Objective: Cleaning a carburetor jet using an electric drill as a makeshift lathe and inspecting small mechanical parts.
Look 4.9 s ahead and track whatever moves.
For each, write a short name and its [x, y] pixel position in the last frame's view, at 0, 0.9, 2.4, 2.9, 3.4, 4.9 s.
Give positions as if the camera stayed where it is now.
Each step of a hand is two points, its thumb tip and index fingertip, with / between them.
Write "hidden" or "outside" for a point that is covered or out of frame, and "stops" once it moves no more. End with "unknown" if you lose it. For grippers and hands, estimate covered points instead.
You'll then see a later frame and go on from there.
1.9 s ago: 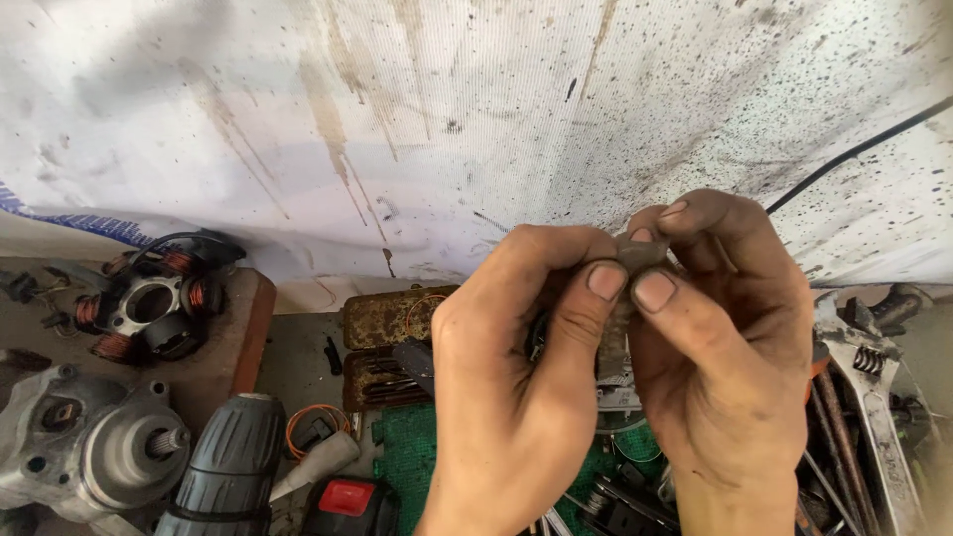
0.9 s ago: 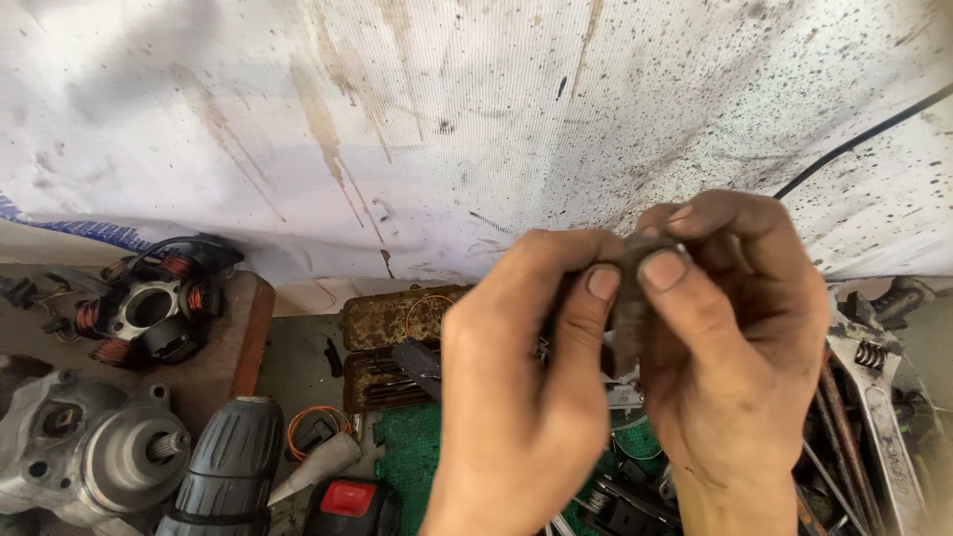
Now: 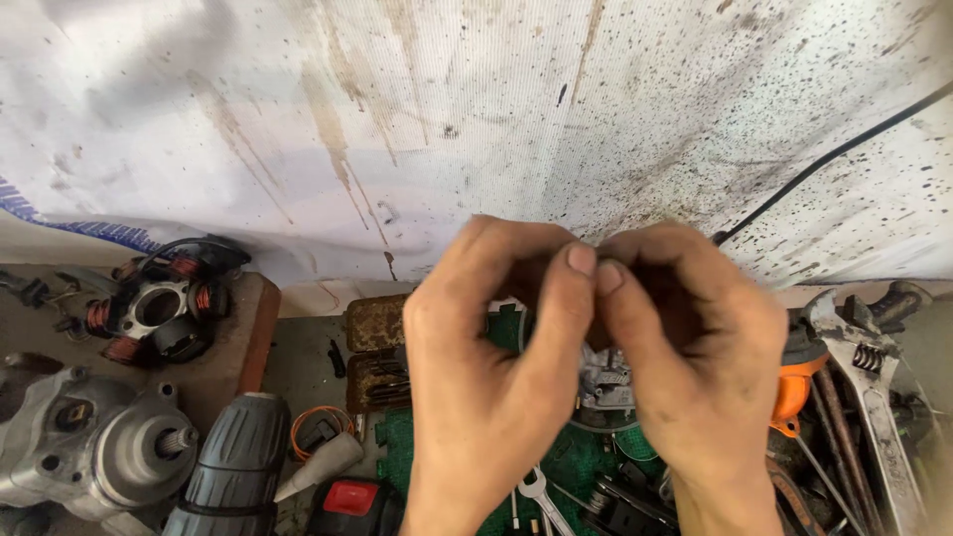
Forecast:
gray-brown sandpaper strip: [597, 305] [594, 323] [649, 256] [633, 242] [591, 270] [608, 282]
left hand: [583, 250]/[576, 245] [566, 248]/[575, 257] [634, 287]/[621, 280] [600, 264]/[595, 229] [563, 244]/[572, 254] [587, 256]/[598, 267]
right hand: [611, 269]/[605, 260] [608, 269]/[594, 270] [686, 242]/[655, 266] [649, 255]/[624, 240] [614, 282]/[599, 282] [636, 284]/[613, 282]

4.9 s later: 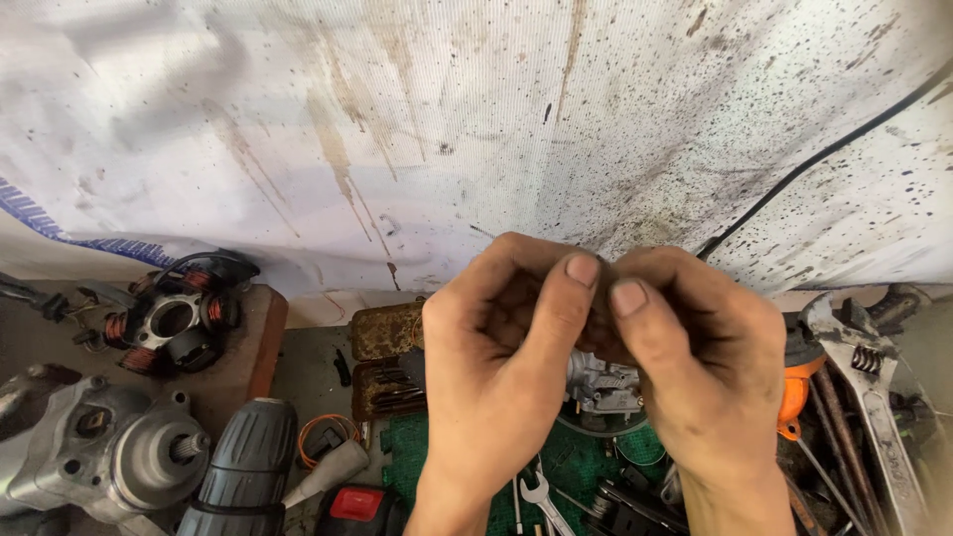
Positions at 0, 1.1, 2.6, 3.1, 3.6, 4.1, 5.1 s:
gray-brown sandpaper strip: [602, 290] [602, 286] [604, 287] [602, 309] [607, 302] [623, 313] [589, 288]
left hand: [580, 266]/[591, 276] [578, 260]/[589, 271] [573, 266]/[586, 282] [581, 280]/[589, 299] [573, 275]/[588, 295] [589, 282]/[604, 298] [533, 263]/[552, 280]
right hand: [629, 292]/[608, 290] [629, 293]/[601, 292] [636, 289]/[612, 295] [633, 297]/[603, 304] [645, 307]/[608, 304] [658, 296]/[627, 312] [685, 257]/[668, 252]

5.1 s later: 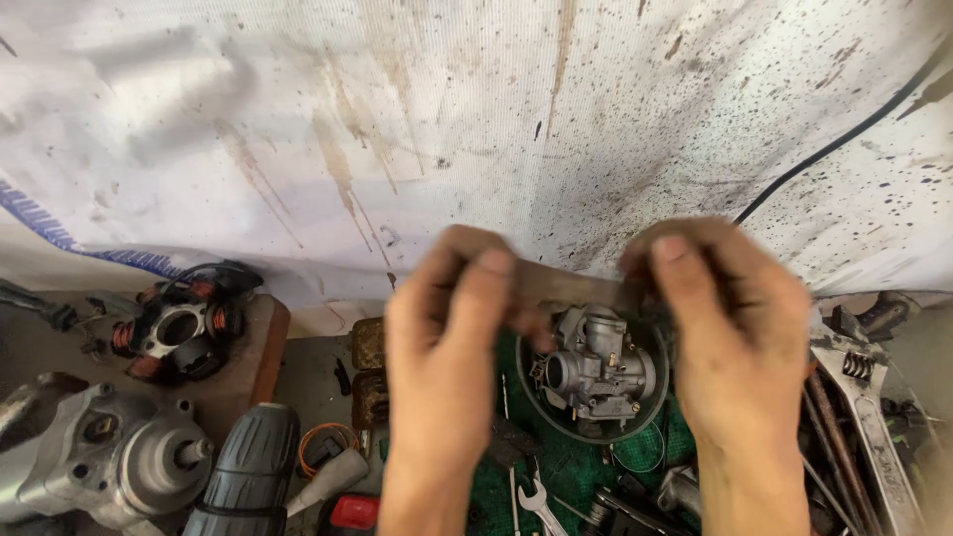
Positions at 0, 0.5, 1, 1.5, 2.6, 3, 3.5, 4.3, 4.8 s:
gray-brown sandpaper strip: [569, 287] [577, 297] [579, 281] [692, 316] [592, 293] [609, 283] [619, 264] [563, 298] [606, 330]
left hand: [515, 264]/[533, 280] [514, 260]/[526, 280] [525, 264]/[534, 277] [615, 304]/[631, 274] [564, 259]/[580, 263] [590, 265]/[590, 269] [597, 271]/[588, 266] [533, 249]/[524, 259] [575, 257]/[583, 269]
right hand: [658, 257]/[644, 253] [658, 280]/[681, 249] [638, 294]/[651, 273] [643, 299]/[666, 262] [619, 313]/[632, 273] [610, 295]/[622, 275] [647, 274]/[658, 250] [672, 258]/[675, 235] [676, 264]/[669, 237]

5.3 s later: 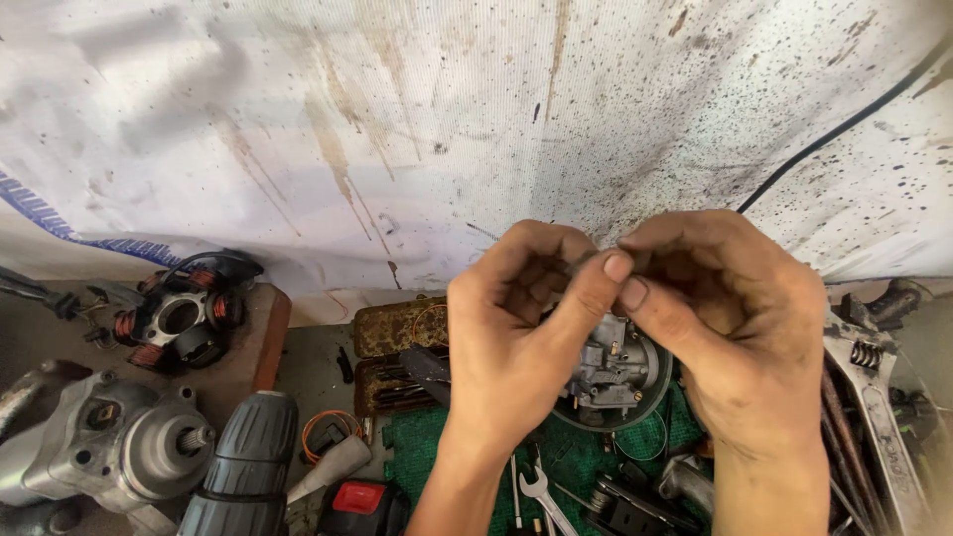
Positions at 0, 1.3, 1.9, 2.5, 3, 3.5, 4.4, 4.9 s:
gray-brown sandpaper strip: [608, 265] [674, 271] [676, 269] [697, 280] hidden hidden hidden hidden
black rubber tube: [427, 372] [427, 372] [427, 372] [427, 372] [427, 372] [427, 372] [427, 372] [428, 408]
left hand: [608, 262]/[600, 259] [599, 280]/[597, 263] [599, 270]/[597, 269] [604, 268]/[606, 256] [531, 381]/[508, 397] [582, 443]/[558, 385] [543, 420]/[542, 405] [543, 509]/[526, 471]
right hand: [637, 288]/[649, 242] [640, 267]/[664, 231] [641, 269]/[663, 242] [646, 268]/[659, 235] [586, 389]/[577, 347] [669, 412]/[669, 392] [684, 423]/[682, 407] [609, 490]/[591, 453]

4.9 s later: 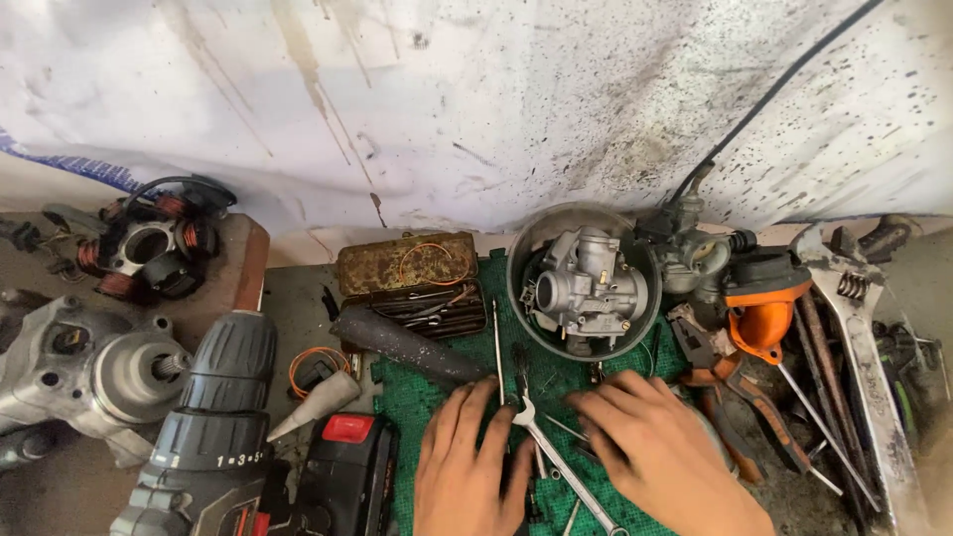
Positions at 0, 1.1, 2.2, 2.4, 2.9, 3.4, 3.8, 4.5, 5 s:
long brass carburetor jet: hidden hidden hidden hidden [512, 464] [600, 264] [633, 245] [655, 259] [568, 236]
black rubber tube: [408, 347] [358, 387] stops
left hand: [527, 446]/[511, 411] [508, 457]/[496, 440] [484, 451]/[490, 450] [459, 481]/[425, 469] [500, 484]/[488, 458] [584, 295]/[589, 257] [597, 291]/[571, 235] [598, 287]/[584, 262] [563, 277]/[533, 259]
right hand: [592, 427]/[575, 392] [560, 420]/[565, 399] [523, 421]/[528, 419] [548, 388]/[542, 411] [551, 389]/[544, 380] [676, 262]/[652, 230] [671, 242]/[660, 218] [636, 277]/[641, 246] [646, 276]/[651, 253]

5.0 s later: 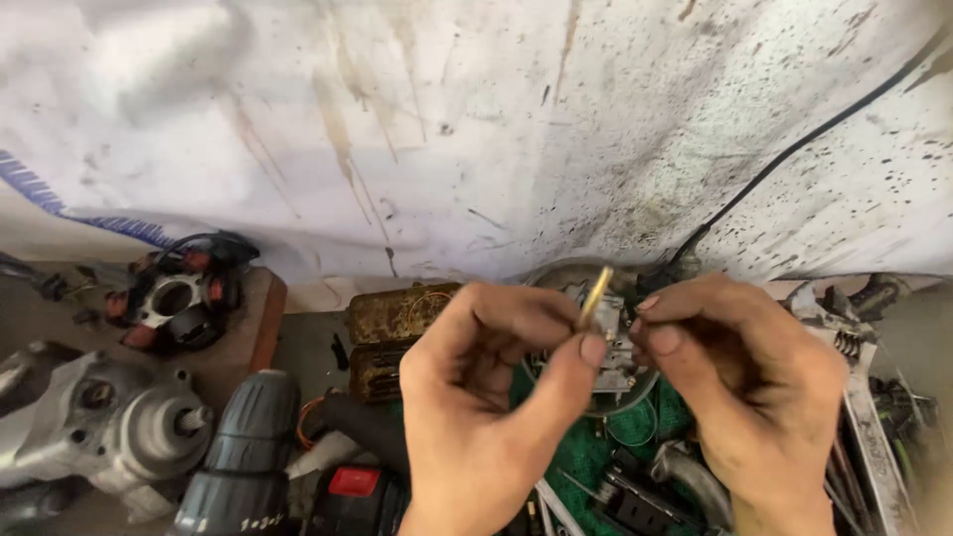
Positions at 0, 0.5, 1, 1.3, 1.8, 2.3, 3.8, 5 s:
long brass carburetor jet: [593, 302] [545, 284] [590, 288] [614, 273] [622, 308] [631, 323] [594, 353] [533, 341]
small dark bristly cleaning tool: hidden hidden hidden hidden [652, 327] [634, 340] hidden hidden
left hand: [588, 343]/[558, 323] [551, 301]/[560, 278] [590, 332]/[576, 256] [575, 319]/[582, 275] [572, 343]/[557, 292] [578, 347]/[564, 312] [545, 314]/[541, 299] [522, 436]/[488, 426]
right hand: [662, 332]/[666, 310] [508, 528]/[487, 495] [529, 458]/[535, 424] [544, 454]/[544, 413] [652, 349]/[656, 288] [630, 357]/[647, 300] [558, 456]/[557, 428] [575, 350]/[569, 322]

